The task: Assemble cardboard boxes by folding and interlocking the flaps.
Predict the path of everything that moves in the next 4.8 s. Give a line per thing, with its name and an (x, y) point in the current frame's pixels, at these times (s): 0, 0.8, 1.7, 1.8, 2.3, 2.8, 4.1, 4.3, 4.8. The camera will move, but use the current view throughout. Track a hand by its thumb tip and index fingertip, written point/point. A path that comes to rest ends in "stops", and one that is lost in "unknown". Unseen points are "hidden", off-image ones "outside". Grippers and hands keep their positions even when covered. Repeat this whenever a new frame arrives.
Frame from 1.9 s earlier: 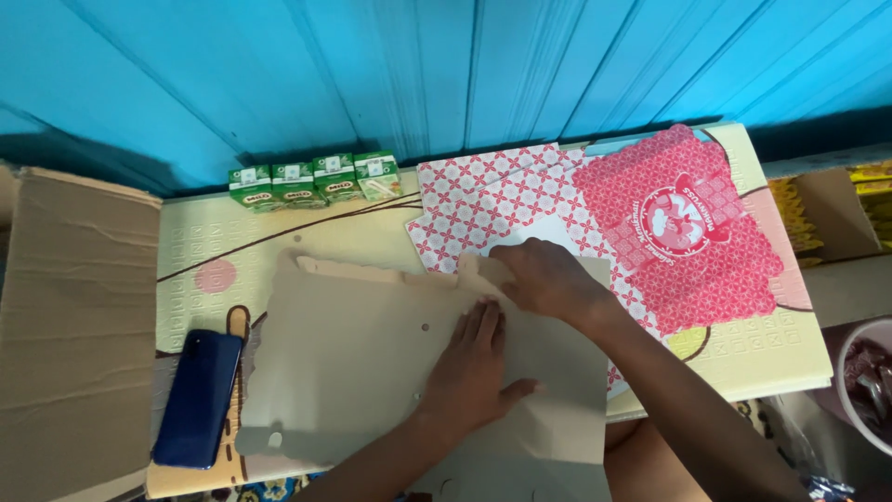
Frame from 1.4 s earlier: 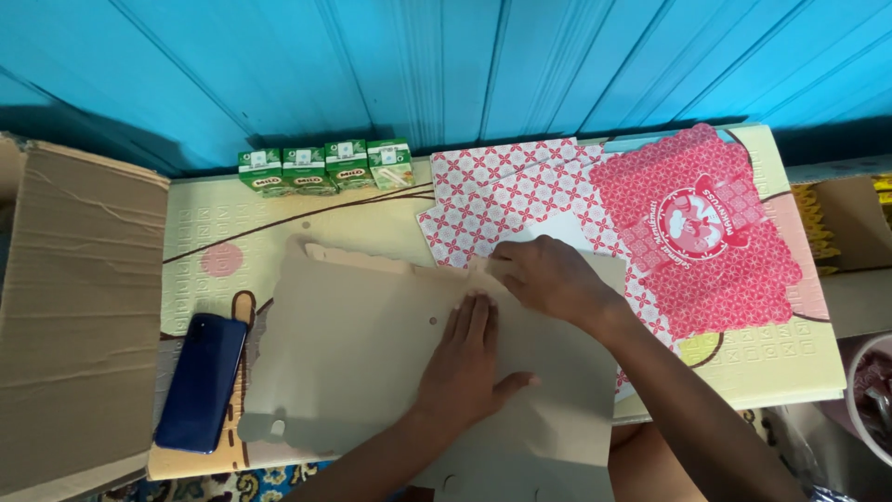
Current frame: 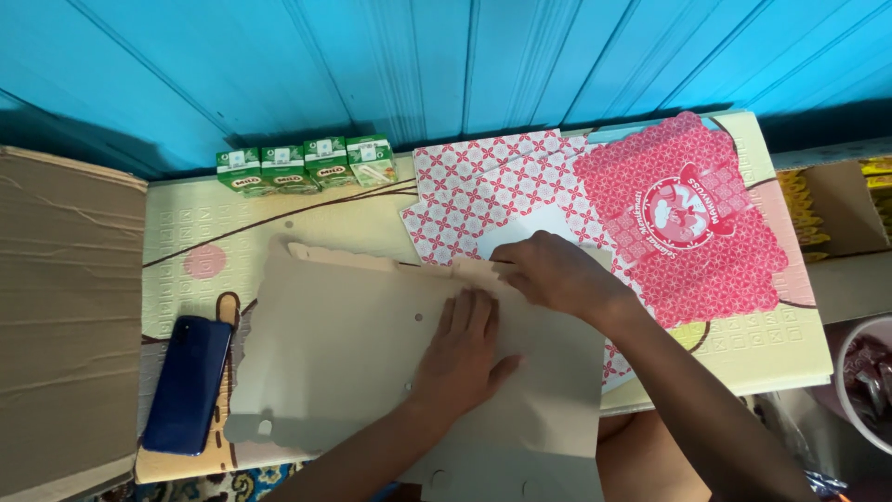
left hand: (521, 357)/(490, 299) (539, 362)/(512, 300) (551, 367)/(522, 299) (551, 369)/(530, 298) (559, 372)/(533, 298) (567, 362)/(541, 296) (538, 366)/(507, 305) stops
right hand: (505, 277)/(501, 275) (526, 271)/(520, 282) (533, 281)/(532, 291) (538, 277)/(526, 285) (542, 281)/(529, 288) (560, 283)/(530, 280) (511, 275)/(517, 264) (510, 276)/(500, 253) (509, 283)/(512, 287)

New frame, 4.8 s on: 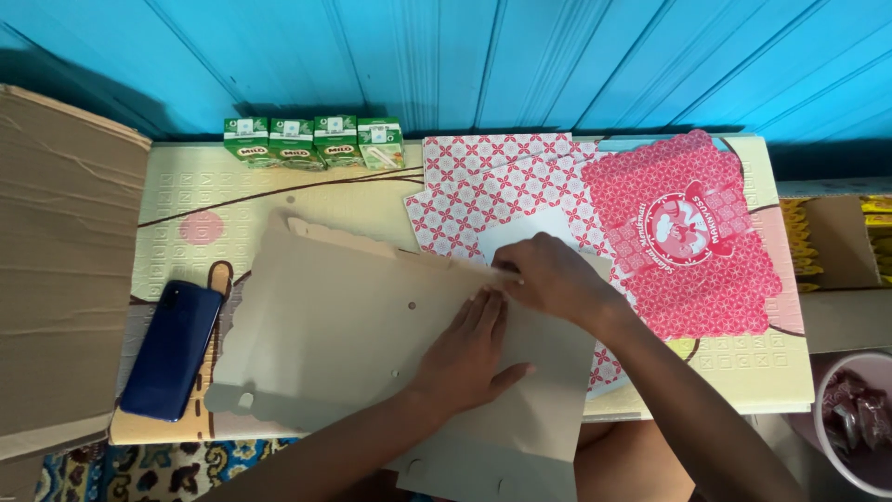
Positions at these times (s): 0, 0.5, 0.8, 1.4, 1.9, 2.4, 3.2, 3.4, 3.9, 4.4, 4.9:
left hand: (534, 368)/(504, 299) (518, 366)/(490, 300) (520, 365)/(491, 298) (500, 361)/(472, 302) (498, 358)/(468, 297) (502, 359)/(468, 298) (517, 360)/(492, 301) (515, 358)/(491, 300) (536, 375)/(508, 311) (536, 375)/(509, 312) (539, 374)/(516, 312)
right hand: (509, 282)/(511, 286) (505, 273)/(497, 254) (494, 273)/(488, 270) (497, 272)/(490, 253) (491, 276)/(484, 269) (495, 274)/(488, 267) (507, 275)/(493, 269) (510, 279)/(497, 277) (519, 279)/(504, 277) (523, 273)/(512, 271) (531, 274)/(516, 274)

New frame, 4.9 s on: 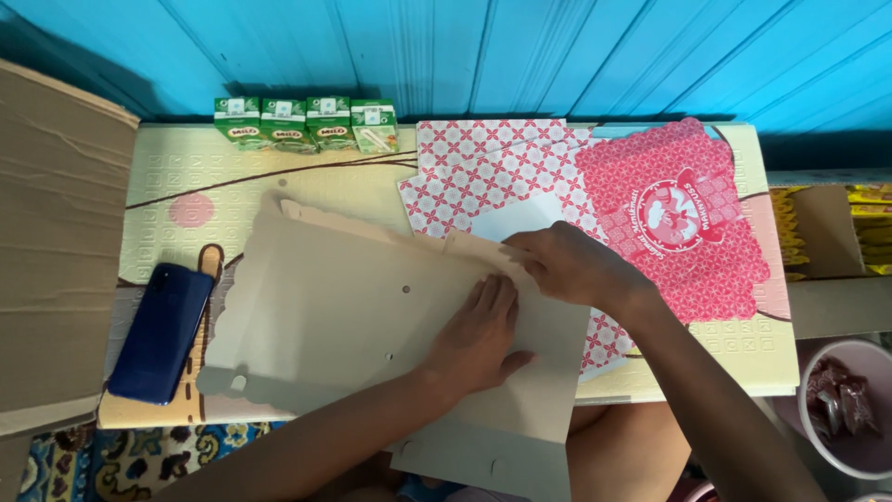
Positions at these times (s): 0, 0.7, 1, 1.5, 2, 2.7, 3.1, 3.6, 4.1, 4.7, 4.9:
flat cardboard box blank with scalloped edge: (399, 326) (399, 326) (398, 326) (407, 327) (491, 334) (623, 339) (633, 297) (572, 262) stops
left hand: (532, 357)/(510, 296) (534, 352)/(511, 293) (530, 358)/(512, 295) (496, 349)/(492, 307) (486, 334)/(476, 312) (482, 333)/(481, 302) (487, 324)/(484, 292) (495, 366)/(484, 332) (478, 320)/(497, 275) (511, 340)/(523, 261) (530, 342)/(549, 254)
right hand: (525, 257)/(510, 258) (529, 265)/(520, 277) (529, 263)/(510, 257) (540, 270)/(526, 254) (642, 341)/(645, 321) (767, 456)/(766, 431) (636, 444)/(644, 434) (522, 404)/(515, 386) (518, 422)/(528, 396) (528, 433)/(543, 402) (526, 438)/(542, 404)

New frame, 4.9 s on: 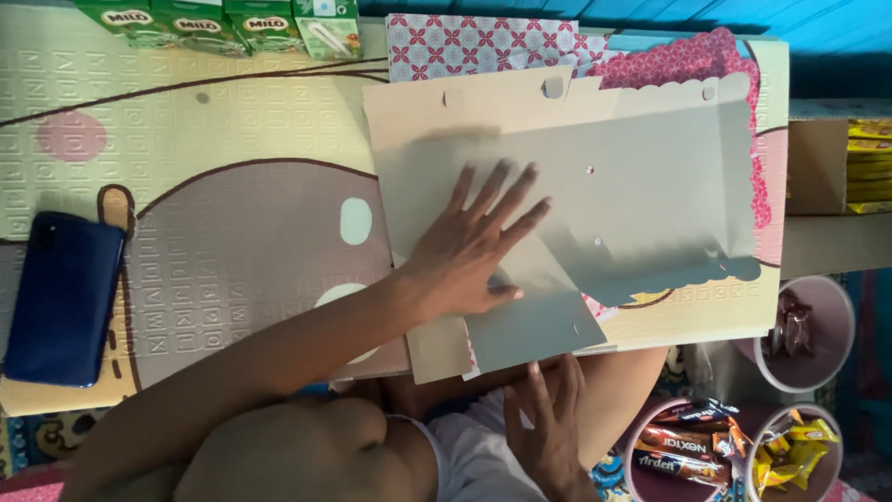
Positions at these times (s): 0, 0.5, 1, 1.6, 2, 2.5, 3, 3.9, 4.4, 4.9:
left hand: (521, 298)/(551, 202) (533, 300)/(553, 207) (532, 299)/(552, 206) (533, 298)/(553, 205) (532, 299)/(551, 206) (528, 298)/(548, 208) (570, 299)/(574, 208) (578, 300)/(584, 194) (557, 293)/(573, 192) (531, 401)/(503, 321)
right hand: (511, 391)/(533, 364) (494, 395)/(531, 363) (494, 390)/(526, 379) (482, 392)/(517, 360) (479, 387)/(517, 346) (482, 389)/(535, 342) (584, 357)/(575, 387) (577, 333)/(573, 388) (557, 380)/(576, 381) (547, 338)/(538, 303)

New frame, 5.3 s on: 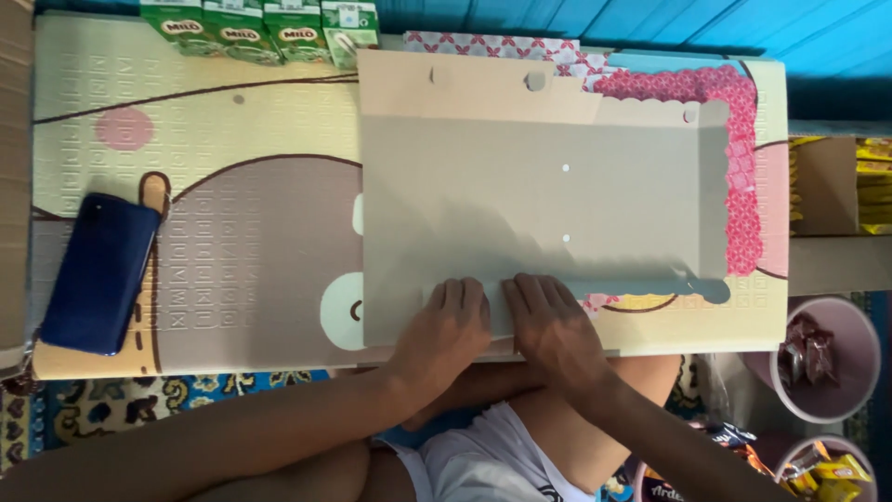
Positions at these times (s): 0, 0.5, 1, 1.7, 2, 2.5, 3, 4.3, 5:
left hand: (470, 310)/(460, 304) (466, 300)/(458, 309) (455, 302)/(458, 314) (451, 316)/(457, 304) (435, 313)/(441, 301) (434, 301)/(435, 300) (443, 314)/(451, 272) (435, 332)/(441, 255) (436, 332)/(442, 254)
right hand: (517, 311)/(507, 289) (520, 291)/(517, 293) (524, 296)/(519, 299) (500, 300)/(495, 298) (509, 290)/(500, 295) (507, 285)/(498, 284) (507, 291)/(501, 287) (480, 316)/(464, 315) (504, 315)/(476, 304)

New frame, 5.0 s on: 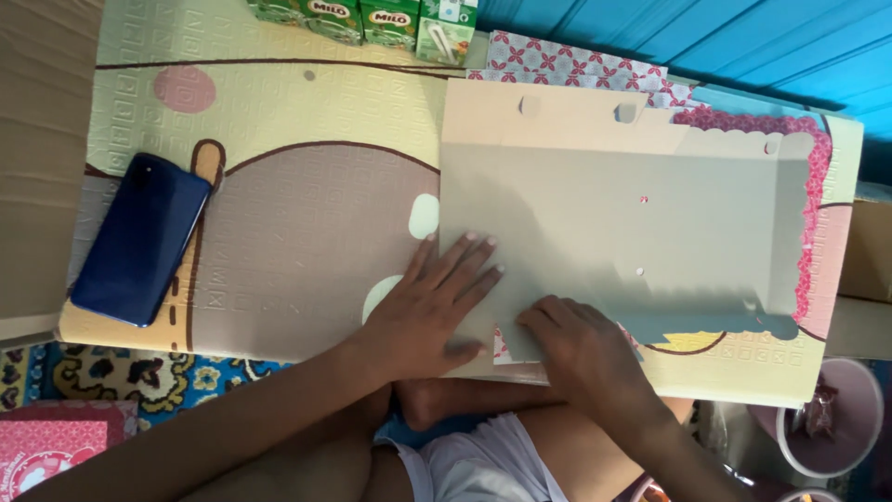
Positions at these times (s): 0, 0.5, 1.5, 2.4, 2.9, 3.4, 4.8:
flat cardboard box blank with scalloped edge: (620, 231) (625, 234) (627, 233) (630, 234) (631, 236) (624, 227) (632, 258)
left hand: (479, 349)/(500, 272) (479, 350)/(504, 273) (489, 350)/(506, 276) (497, 349)/(511, 274) (498, 351)/(513, 274) (500, 368)/(516, 291) (597, 350)/(638, 321)
right hand: (552, 341)/(526, 326) (563, 339)/(537, 325) (579, 334)/(562, 332) (591, 325)/(575, 332) (598, 321)/(582, 329) (651, 358)/(615, 311) (615, 409)/(646, 355)

